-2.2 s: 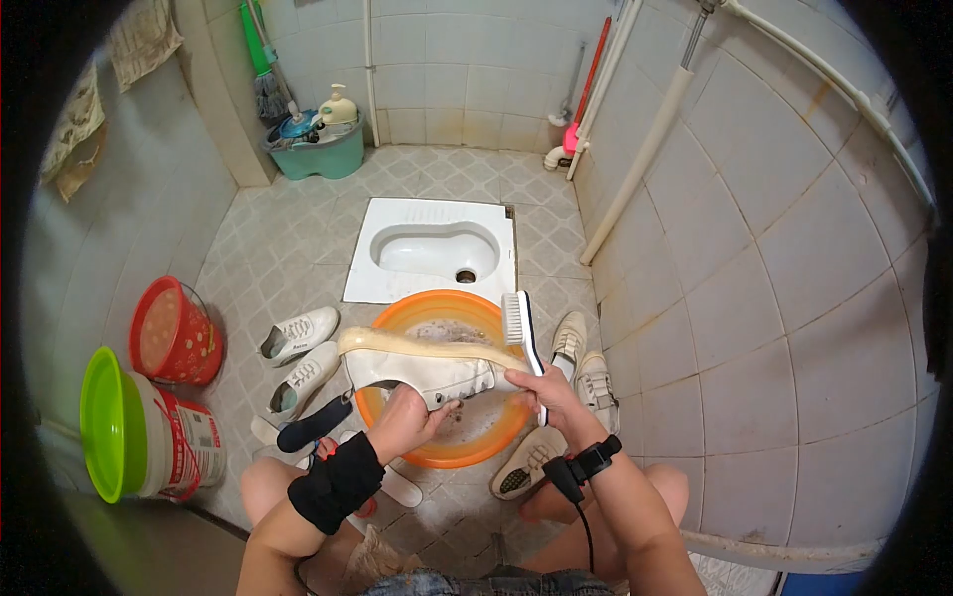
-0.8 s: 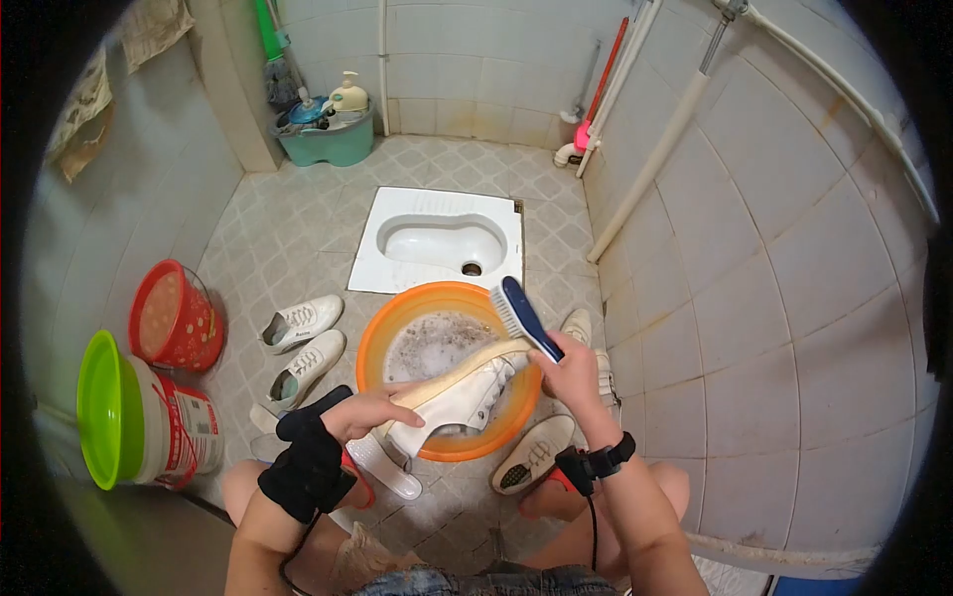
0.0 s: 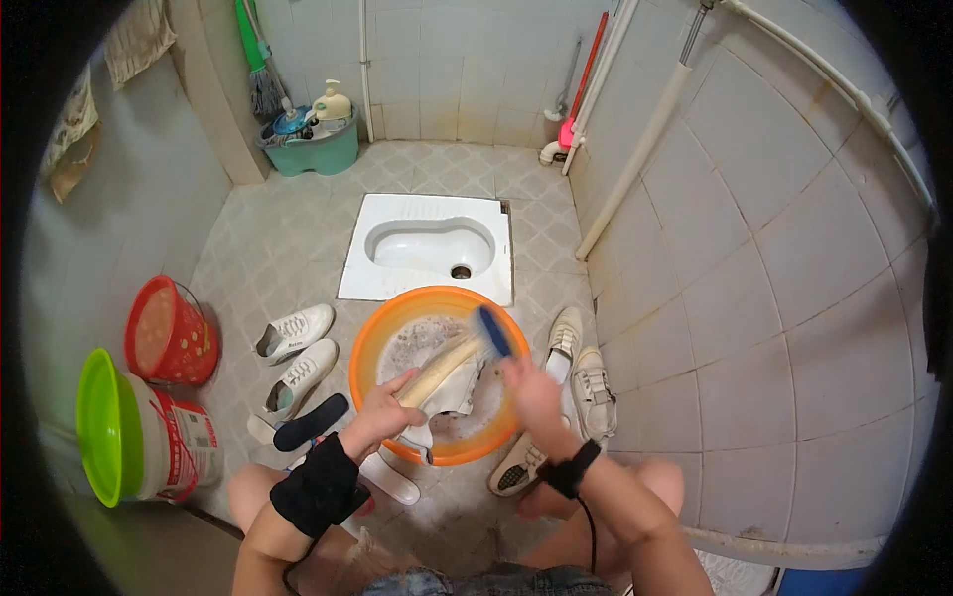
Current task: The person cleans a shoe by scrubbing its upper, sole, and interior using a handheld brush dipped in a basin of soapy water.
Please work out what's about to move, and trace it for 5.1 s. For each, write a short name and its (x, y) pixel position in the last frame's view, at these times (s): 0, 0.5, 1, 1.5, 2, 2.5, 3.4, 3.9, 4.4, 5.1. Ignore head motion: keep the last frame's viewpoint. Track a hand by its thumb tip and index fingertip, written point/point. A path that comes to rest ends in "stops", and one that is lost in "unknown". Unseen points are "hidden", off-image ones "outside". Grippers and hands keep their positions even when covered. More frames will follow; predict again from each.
white sneaker with cream sole: (444, 384) (454, 387) (452, 379) (448, 371) (457, 367) (464, 367) (454, 380) (432, 346) (409, 328) (450, 325)
blue and white scrub brush: (497, 340) (477, 354) (473, 358) (486, 344) (462, 378) (483, 353) (487, 348) (499, 325) (458, 373) (528, 318)
left hand: (422, 417)/(423, 381) (431, 417)/(445, 391) (427, 408)/(441, 388) (421, 411)/(402, 358) (417, 404)/(413, 349) (424, 406)/(422, 351) (429, 408)/(441, 376) (408, 364)/(437, 368) (378, 349)/(419, 350) (385, 368)/(431, 368)
right hand: (495, 377)/(506, 381) (486, 379)/(505, 384) (482, 384)/(503, 391) (488, 373)/(505, 380) (471, 401)/(488, 409) (495, 375)/(506, 389) (491, 372)/(507, 379) (502, 351)/(512, 366) (478, 390)/(495, 389) (526, 345)/(528, 361)

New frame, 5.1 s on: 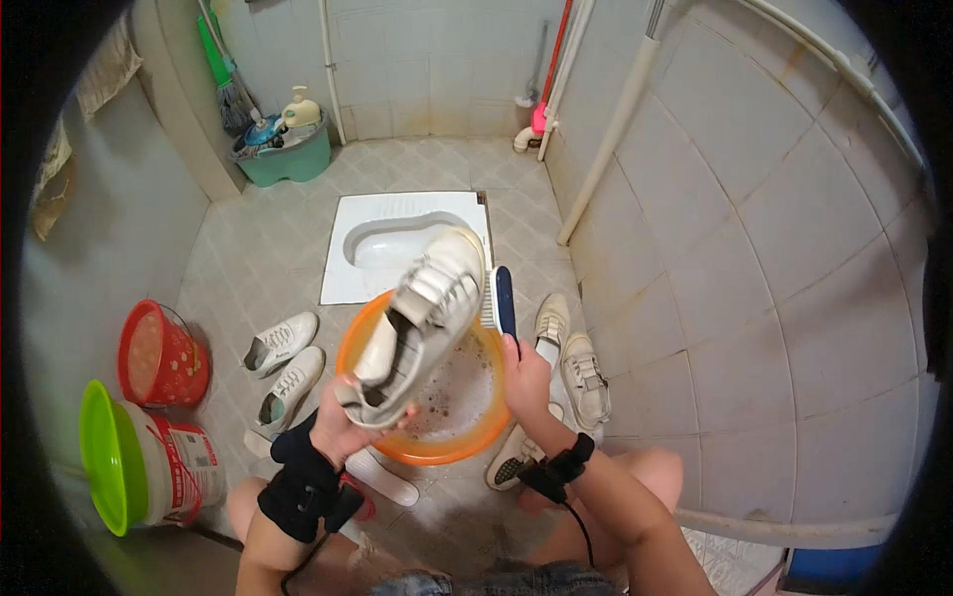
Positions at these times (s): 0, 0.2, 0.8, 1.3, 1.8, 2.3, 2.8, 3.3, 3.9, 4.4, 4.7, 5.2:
white sneaker with cream sole: (418, 325) (418, 325) (457, 361) (452, 363) (430, 351) (431, 359) (431, 338) (354, 358) (266, 405) stops
blue and white scrub brush: (503, 310) (508, 300) (552, 309) (516, 303) (436, 355) (453, 339) (437, 363) (492, 310) (510, 325) (539, 409) (530, 421) (532, 422)
white sneaker with olive sole: (514, 460) (514, 460) (514, 460) (514, 460) (514, 460) (514, 460) (514, 460) (514, 460) (514, 460) (514, 460) (498, 436) (498, 436)
left hand: (359, 374)/(405, 369) (358, 360)/(406, 361) (378, 358)/(382, 361) (403, 357)/(431, 357) (388, 340)/(418, 336) (390, 338)/(425, 337) (384, 334)/(422, 338) (338, 345)/(349, 352) (318, 352)/(294, 338) (374, 365)/(361, 344) stops
right hand: (503, 338)/(508, 354) (502, 329)/(504, 347) (515, 325)/(536, 338) (480, 341)/(505, 350) (451, 388)/(472, 386) (458, 373)/(480, 374) (447, 393)/(471, 396) (498, 334)/(509, 348) (502, 352)/(517, 362) (532, 434)/(538, 439) (526, 449)/(538, 441) (530, 449)/(538, 443)

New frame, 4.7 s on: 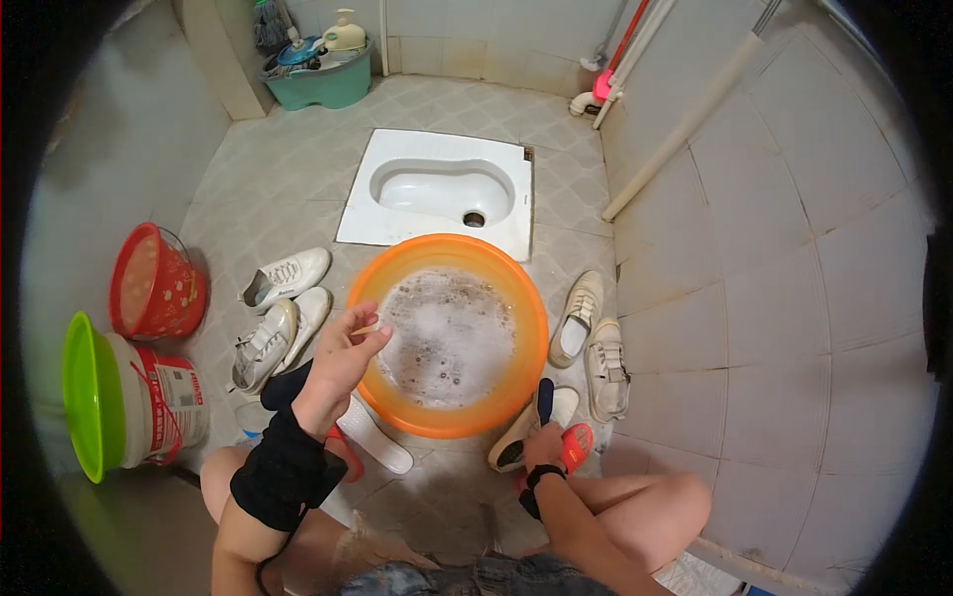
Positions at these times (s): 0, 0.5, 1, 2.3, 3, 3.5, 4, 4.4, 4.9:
blue and white scrub brush: (545, 405) (547, 407) (594, 371) (448, 313) (474, 357) (427, 410) (452, 377) (421, 438) (469, 382)
white sneaker with olive sole: (524, 432) (524, 434) (516, 457) (331, 435) (416, 435) (401, 356) (390, 407) (424, 412) (430, 356)
left hand: (390, 331)/(378, 308) (394, 331)/(385, 311) (405, 344)/(396, 316) (406, 335)/(441, 341) (427, 338)/(453, 347) (377, 318)/(410, 324) (402, 339)/(420, 348) (395, 340)/(418, 347) (410, 323)/(426, 316)
right hand: (535, 434)/(549, 428) (539, 435)/(549, 430) (583, 407)/(588, 406) (431, 378)/(435, 367) (469, 346)/(480, 353) (435, 430)/(449, 434) (454, 395)/(479, 389) (427, 460)/(439, 454) (469, 345)/(451, 393)

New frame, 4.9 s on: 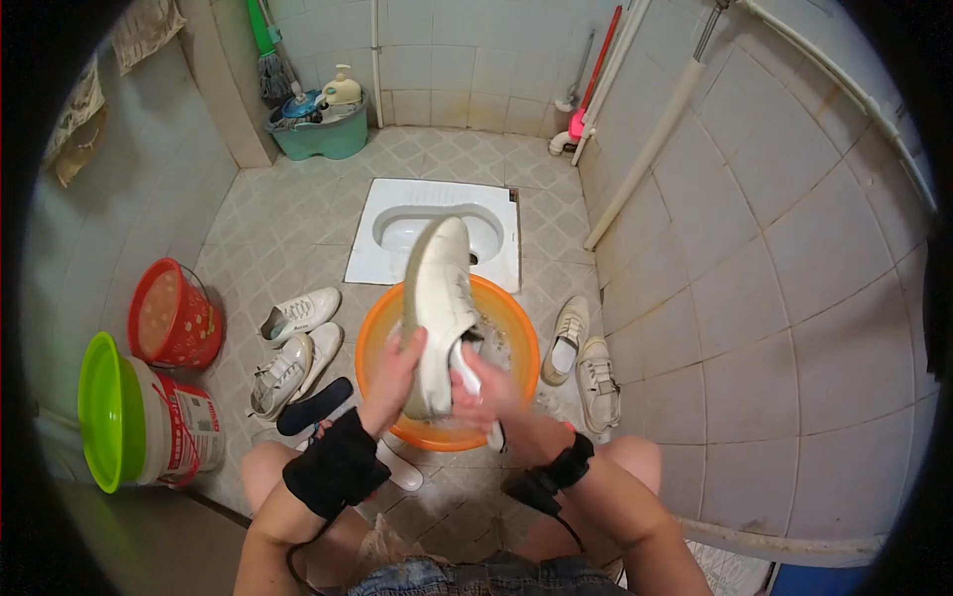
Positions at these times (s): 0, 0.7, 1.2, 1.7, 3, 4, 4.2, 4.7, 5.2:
blue and white scrub brush: (468, 372) (453, 408) (467, 367) (441, 421) (448, 402) (437, 413) (443, 397) (476, 376) (437, 395)
white sneaker with olive sole: (439, 313) (434, 324) (429, 339) (439, 343) (424, 318) (434, 337) (434, 319) (442, 318) (415, 315)
left hand: (420, 328)/(432, 326) (423, 333)/(425, 321) (428, 333)/(438, 335) (417, 337)/(429, 344) (409, 326)/(415, 316) (411, 333)/(421, 333) (411, 329)/(423, 327) (430, 341)/(443, 338) (393, 314)/(409, 312)
right hand: (466, 344)/(454, 381) (455, 423)/(474, 424) (466, 377)/(488, 375) (446, 437)/(457, 442) (447, 415)/(470, 419) (442, 426)/(454, 440) (446, 397)/(462, 430) (463, 330)/(461, 363) (440, 408)/(453, 427)

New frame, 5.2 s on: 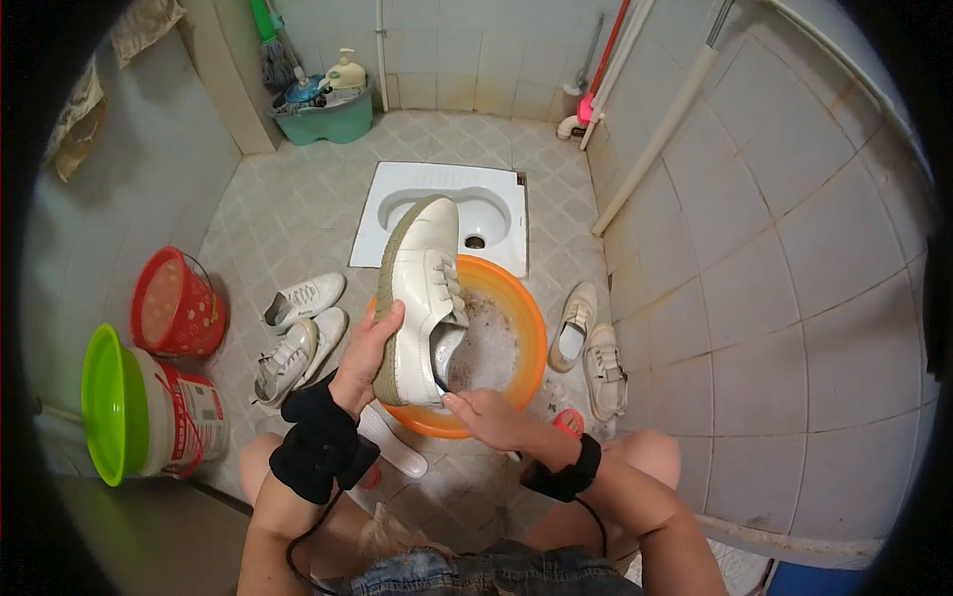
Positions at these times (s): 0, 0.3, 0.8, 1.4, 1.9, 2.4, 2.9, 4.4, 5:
blue and white scrub brush: (442, 383) (454, 387) (463, 380) (446, 395) (491, 371) (490, 318) stops
white sneaker with olive sole: (420, 299) (435, 321) (433, 339) (440, 302) (458, 315) (415, 248) (443, 243) (456, 258) hidden
left hand: (397, 299)/(414, 297) (433, 327)/(432, 320) (432, 329)/(434, 329) (409, 309)/(422, 301) (447, 337)/(443, 320) (410, 293)/(386, 247) (429, 307)/(407, 250) (436, 319)/(418, 264) unknown
right hand: (446, 397)/(458, 416) (453, 402)/(480, 403) (466, 399)/(491, 396) (452, 387)/(465, 424) (475, 316)/(472, 344) (494, 339)/(512, 357) (498, 332)/(515, 352) (491, 332)/(507, 350) (491, 335)/(507, 349)

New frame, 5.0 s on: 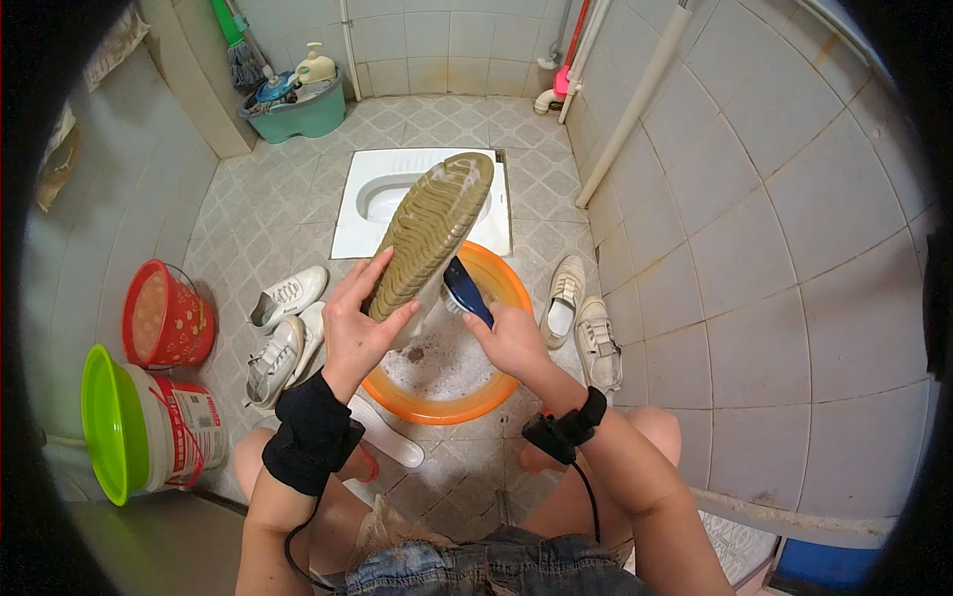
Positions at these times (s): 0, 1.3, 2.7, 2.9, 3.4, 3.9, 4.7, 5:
blue and white scrub brush: (469, 295) (470, 298) (478, 269) (483, 262) (485, 268) (487, 270) (458, 266) (461, 271)
white sneaker with olive sole: hidden (434, 247) (403, 288) (404, 292) (424, 324) (445, 352) (430, 357) (426, 363)
right hand: (467, 316)/(487, 329) (464, 316)/(485, 326) (471, 296)/(487, 315) (469, 291)/(485, 305) (461, 324)/(480, 333) (488, 301)/(508, 305) (464, 303)/(492, 308) (467, 302)/(492, 301)

